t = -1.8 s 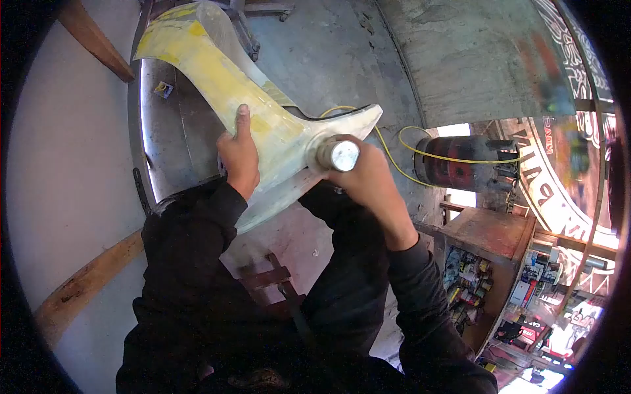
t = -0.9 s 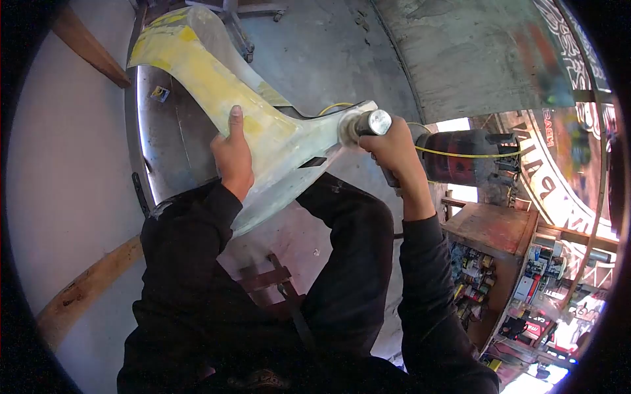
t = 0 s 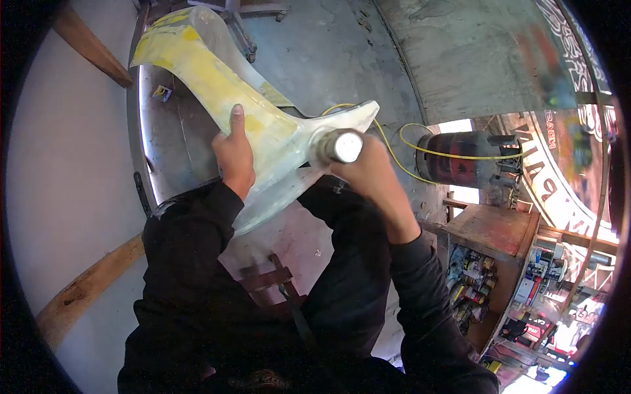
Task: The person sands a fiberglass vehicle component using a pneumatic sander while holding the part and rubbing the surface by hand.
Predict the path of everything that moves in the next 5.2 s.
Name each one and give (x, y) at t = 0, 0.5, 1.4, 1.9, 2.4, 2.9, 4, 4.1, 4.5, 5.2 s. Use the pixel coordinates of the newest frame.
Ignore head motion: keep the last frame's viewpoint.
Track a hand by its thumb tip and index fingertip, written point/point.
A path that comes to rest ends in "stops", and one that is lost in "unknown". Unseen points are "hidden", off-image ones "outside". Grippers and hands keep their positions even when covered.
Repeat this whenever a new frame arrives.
pneumatic sander with silver cap: (338, 147) (364, 125) (344, 141) (365, 126) (367, 125) (363, 129) (377, 107) (370, 111) (356, 127) (340, 143)
right hand: (332, 164)/(335, 139) (356, 142)/(362, 130) (338, 159)/(343, 137) (359, 143)/(365, 128) (360, 139)/(365, 131) (356, 144)/(361, 134) (370, 121)/(373, 119) (364, 125)/(368, 122) (348, 144)/(355, 128) (332, 160)/(338, 136)

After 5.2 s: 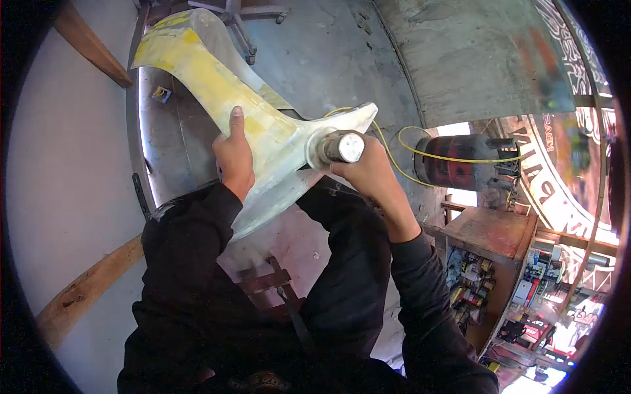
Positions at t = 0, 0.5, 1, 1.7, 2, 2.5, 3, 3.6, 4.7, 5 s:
pneumatic sander with silver cap: (340, 148) (373, 116) (358, 131) (362, 127) (343, 142) (353, 139) (351, 142) (372, 114) (365, 121) (319, 160)
right hand: (332, 164)/(339, 140) (368, 131)/(370, 129) (349, 144)/(355, 130) (353, 143)/(358, 135) (338, 159)/(341, 141) (347, 156)/(352, 141) (344, 160)/(349, 141) (365, 128)/(369, 124) (359, 135)/(363, 129) (311, 172)/(317, 147)

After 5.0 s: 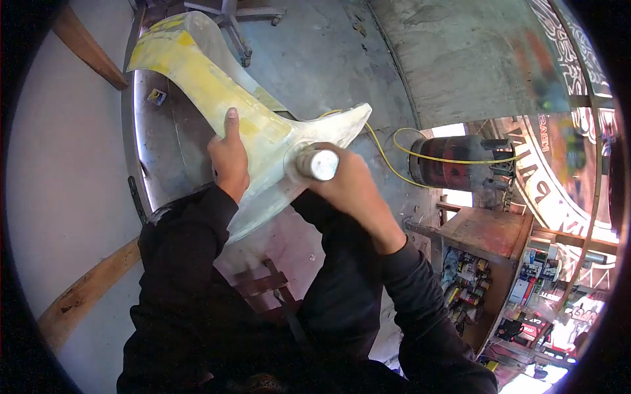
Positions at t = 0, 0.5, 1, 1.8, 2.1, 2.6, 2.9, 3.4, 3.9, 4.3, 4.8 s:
pneumatic sander with silver cap: (315, 164) (328, 152) (318, 163) (325, 153) (332, 149) (339, 145) (292, 185) (335, 142) (322, 148) (307, 160) (341, 133)
right hand: (307, 175)/(313, 150) (323, 167)/(325, 141) (309, 179)/(316, 149) (317, 166)/(322, 139) (320, 160)/(329, 135) (323, 160)/(333, 138) (293, 202)/(293, 168) (328, 158)/(333, 140) (317, 162)/(323, 137) (299, 175)/(304, 149) (337, 150)/(339, 132)

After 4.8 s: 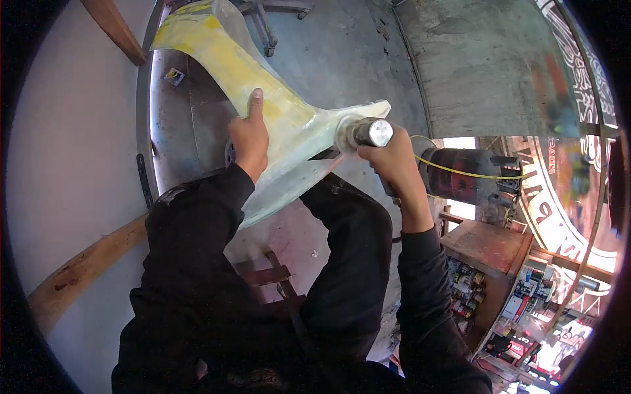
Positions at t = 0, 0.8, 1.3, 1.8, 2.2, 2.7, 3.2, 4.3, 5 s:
pneumatic sander with silver cap: (369, 133) (365, 135) (366, 134) (316, 172) (360, 138) (362, 137) (358, 142) (380, 122) (398, 126)
left hand: (257, 90)/(267, 110) (258, 91)/(266, 108) (257, 90)/(264, 106) (260, 89)/(266, 105) (257, 91)/(265, 107) (259, 90)/(266, 106) (261, 91)/(265, 106) (263, 93)/(265, 102) (302, 137)/(280, 89)
right hand: (363, 149)/(366, 131) (353, 148)/(362, 130) (357, 149)/(364, 132) (316, 185)/(317, 158) (347, 155)/(354, 133) (351, 154)/(358, 132) (348, 155)/(356, 133) (372, 136)/(380, 121) (390, 133)/(404, 117)

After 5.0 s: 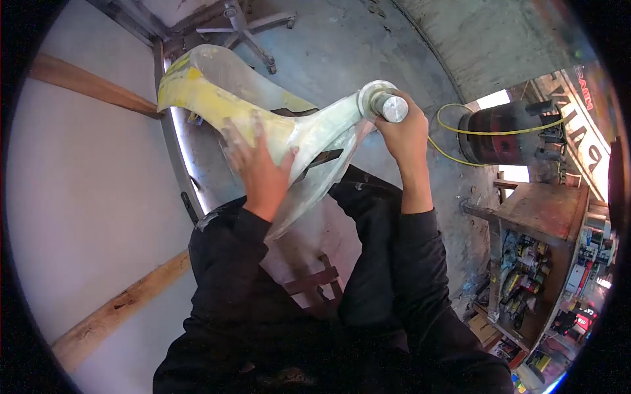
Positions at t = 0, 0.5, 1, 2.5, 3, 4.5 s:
yellow and white fiberglass vehicle panel: (271, 133) (275, 135) (271, 134) (291, 96) (292, 94) (296, 81)
pneumatic sander with silver cap: (386, 105) (410, 111) (414, 116) (382, 104) (396, 109) (387, 108)
left hand: (292, 148)/(253, 114) (357, 152)/(358, 108) (324, 163)/(334, 121) (322, 164)/(327, 121) (299, 155)/(294, 106) (349, 117)/(346, 78)
right hand: (379, 117)/(391, 94) (399, 118)/(413, 100) (406, 122)/(418, 104) (375, 116)/(386, 93) (388, 117)/(401, 99) (378, 115)/(391, 98)

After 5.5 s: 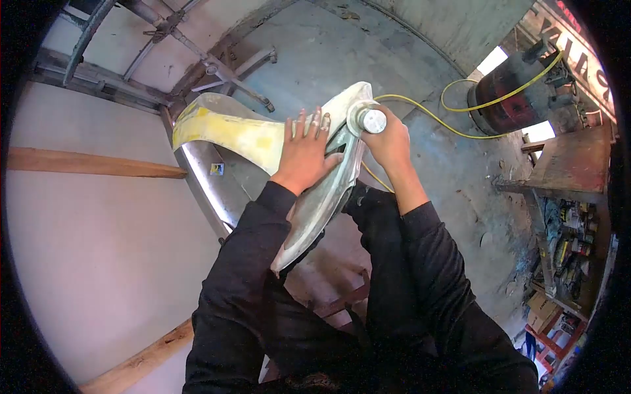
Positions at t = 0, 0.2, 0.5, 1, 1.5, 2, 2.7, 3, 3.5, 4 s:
pneumatic sander with silver cap: (369, 119) (375, 118) (377, 118) (380, 118) (378, 118) (376, 119) (383, 119) (378, 121) (374, 122) (381, 119)
left hand: (335, 152)/(325, 114) (346, 157)/(347, 113) (352, 148)/(341, 109) (338, 126)/(325, 100) (317, 156)/(316, 152) (340, 196)/(344, 164) (345, 182)/(322, 156) (368, 175)/(354, 139) (367, 178)/(356, 143) (368, 170)/(350, 135)
right hand: (365, 130)/(371, 107) (370, 128)/(378, 107) (373, 126)/(380, 106) (377, 127)/(383, 108) (376, 126)/(383, 108) (370, 129)/(378, 108) (376, 129)/(384, 109) (370, 131)/(378, 111) (367, 133)/(375, 111) (374, 131)/(383, 111)

